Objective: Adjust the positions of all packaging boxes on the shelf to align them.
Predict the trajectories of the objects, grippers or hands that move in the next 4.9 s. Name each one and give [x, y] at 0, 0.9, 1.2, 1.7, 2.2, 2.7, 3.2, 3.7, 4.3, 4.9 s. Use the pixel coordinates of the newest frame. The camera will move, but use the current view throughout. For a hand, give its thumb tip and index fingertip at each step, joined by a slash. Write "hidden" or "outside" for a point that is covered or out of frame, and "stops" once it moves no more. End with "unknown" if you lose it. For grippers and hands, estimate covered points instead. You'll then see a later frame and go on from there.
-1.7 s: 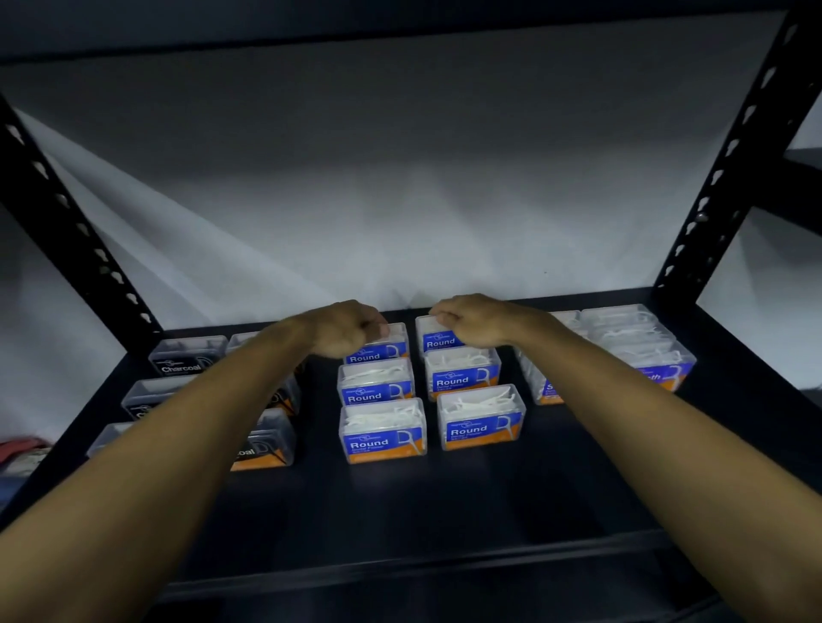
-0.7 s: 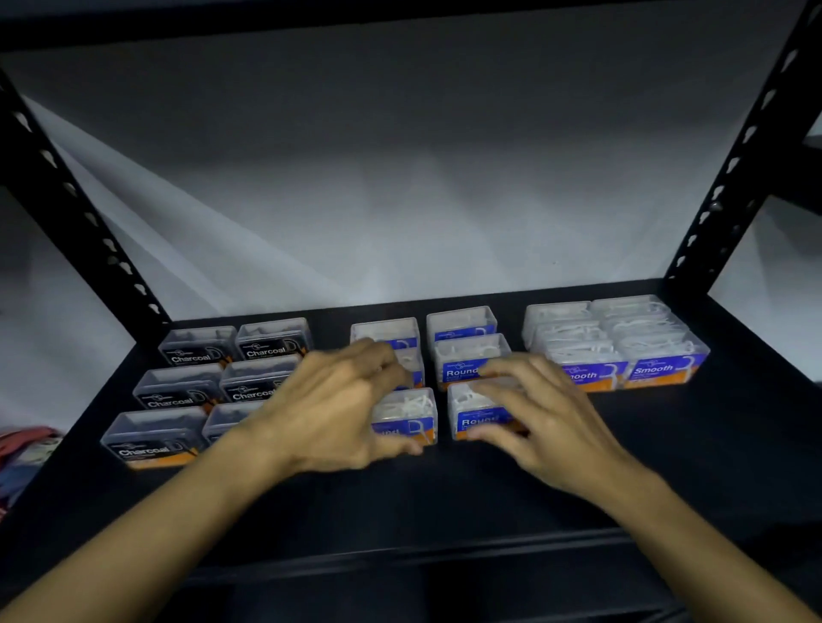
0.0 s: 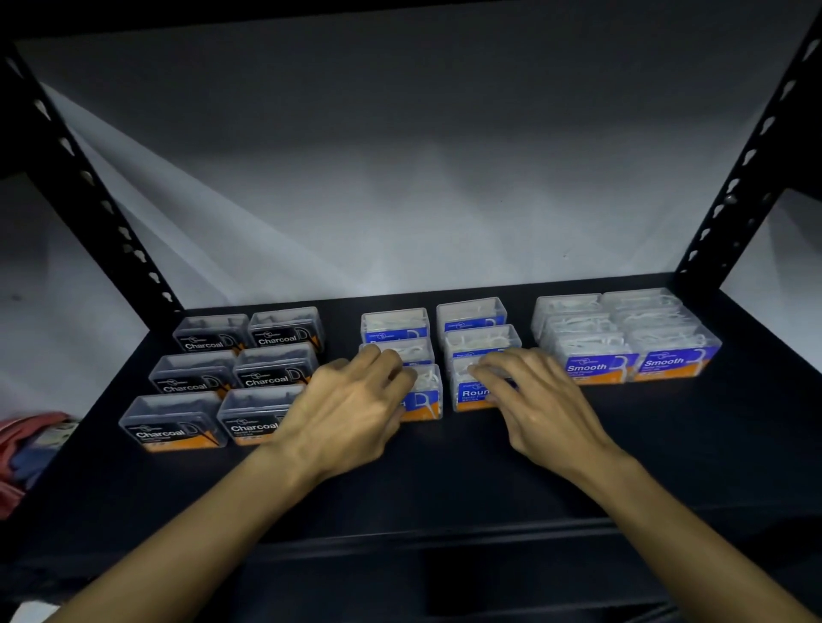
blue Round floss pick box: [396, 328] [396, 328] [415, 323] [427, 321] [410, 321] [406, 322] [406, 321] [423, 318] stops
blue Round floss pick box: [471, 317] [471, 317] [458, 318] [455, 316] [462, 315] [466, 314] [465, 315] [459, 314] stops
blue Round floss pick box: [408, 352] [414, 350] [416, 348] [419, 343] [407, 339] [414, 341] [419, 340] [420, 338] [428, 338] [418, 338]
blue Round floss pick box: [482, 343] [473, 342] [471, 342] [468, 336] [472, 335] [466, 335] stops
blue Round floss pick box: [416, 394] [414, 387] [413, 385] [414, 376] [411, 381] [413, 377] [420, 376] [421, 374] [425, 375] [406, 377]
blue Round floss pick box: [480, 385] [481, 378] [480, 377] stops
left hand: [397, 404]/[399, 374] [418, 419]/[409, 296] [417, 415]/[411, 304] [416, 403]/[423, 303] [435, 332]/[392, 282] [373, 321]/[388, 330] [372, 319]/[384, 327] [424, 396]/[418, 296] stops
right hand: [502, 401]/[478, 366] [480, 411]/[461, 289] [481, 400]/[462, 296] [481, 396]/[460, 298] [464, 380]/[470, 283] [489, 307]/[490, 309] [492, 304]/[485, 318] [472, 390]/[471, 294] [468, 385]/[460, 303] [465, 392]/[459, 289]

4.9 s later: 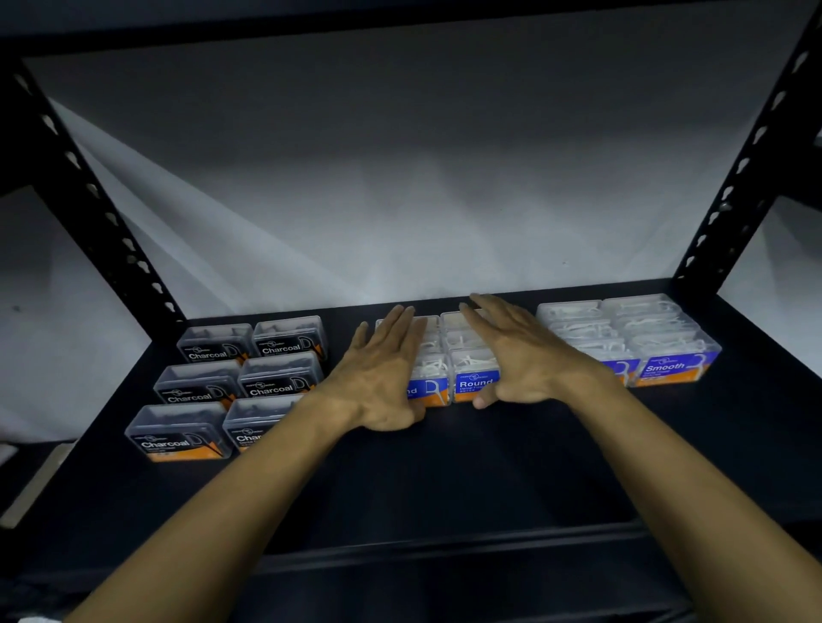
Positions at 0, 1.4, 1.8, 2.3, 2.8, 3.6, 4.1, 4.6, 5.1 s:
black Charcoal floss pick box: [216, 344] [216, 344] [226, 345] [230, 345] [188, 353] [188, 353] [188, 353] [221, 348] [223, 350]
black Charcoal floss pick box: [290, 338] hidden [270, 342] [263, 343] [245, 346] [245, 346] [245, 346] [270, 342] [275, 344]
black Charcoal floss pick box: [198, 385] [198, 385] [198, 385] [198, 385] [198, 385] [199, 376] [202, 375] [209, 373] [209, 373]
black Charcoal floss pick box: [179, 433] [179, 433] [179, 433] [179, 433] [179, 433] [208, 418] stops
black Charcoal floss pick box: [254, 424] [254, 424] [254, 424] [254, 424] [254, 424] [272, 410] [275, 405] [289, 404] [289, 404]
left hand: [427, 404]/[422, 310] [335, 311]/[333, 273] [220, 324]/[223, 319] [216, 342]/[232, 335] [201, 334]/[205, 309] [185, 439]/[182, 401] [190, 443]/[173, 369] [220, 324]/[233, 325] [221, 337]/[234, 346]
right hand: [469, 400]/[462, 297] [395, 373]/[395, 285] [285, 317]/[284, 303] [277, 339]/[276, 321] [262, 337]/[264, 307] [304, 431]/[284, 389] [291, 440]/[279, 382] [274, 314]/[280, 310] [282, 331]/[285, 330]

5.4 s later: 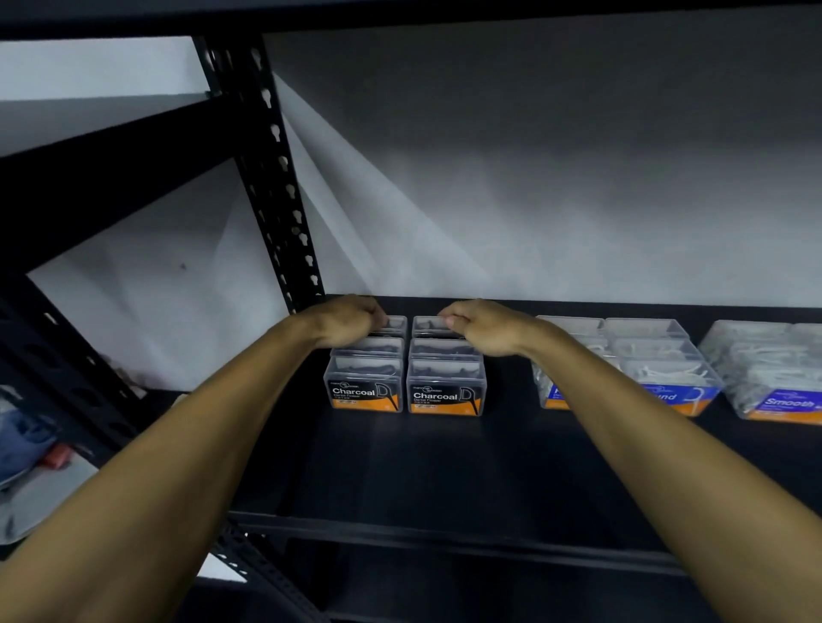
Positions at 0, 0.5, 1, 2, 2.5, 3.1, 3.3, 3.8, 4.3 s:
black Charcoal floss pick box: [370, 348] [370, 348] [383, 346] [389, 342] [374, 340] [375, 340] [377, 337] stops
black Charcoal floss pick box: [444, 349] [444, 349] [431, 348] [428, 343] [447, 343] [442, 341] [443, 339] stops
black Charcoal floss pick box: [365, 385] [365, 385] [374, 385] [380, 381] [372, 377] [375, 379] [376, 376] stops
left hand: [386, 314]/[389, 326] [376, 286]/[374, 290] [368, 402]/[374, 308] [376, 399]/[381, 309] [374, 374]/[342, 297] [333, 324]/[368, 326] [334, 319]/[367, 320] stops
right hand: [447, 318]/[440, 315] [449, 308]/[455, 287] [432, 408]/[438, 308] [431, 398]/[434, 314] [428, 371]/[490, 309] [479, 329]/[482, 322] [480, 326]/[483, 320] [482, 322]/[484, 316] [482, 322]/[495, 308]

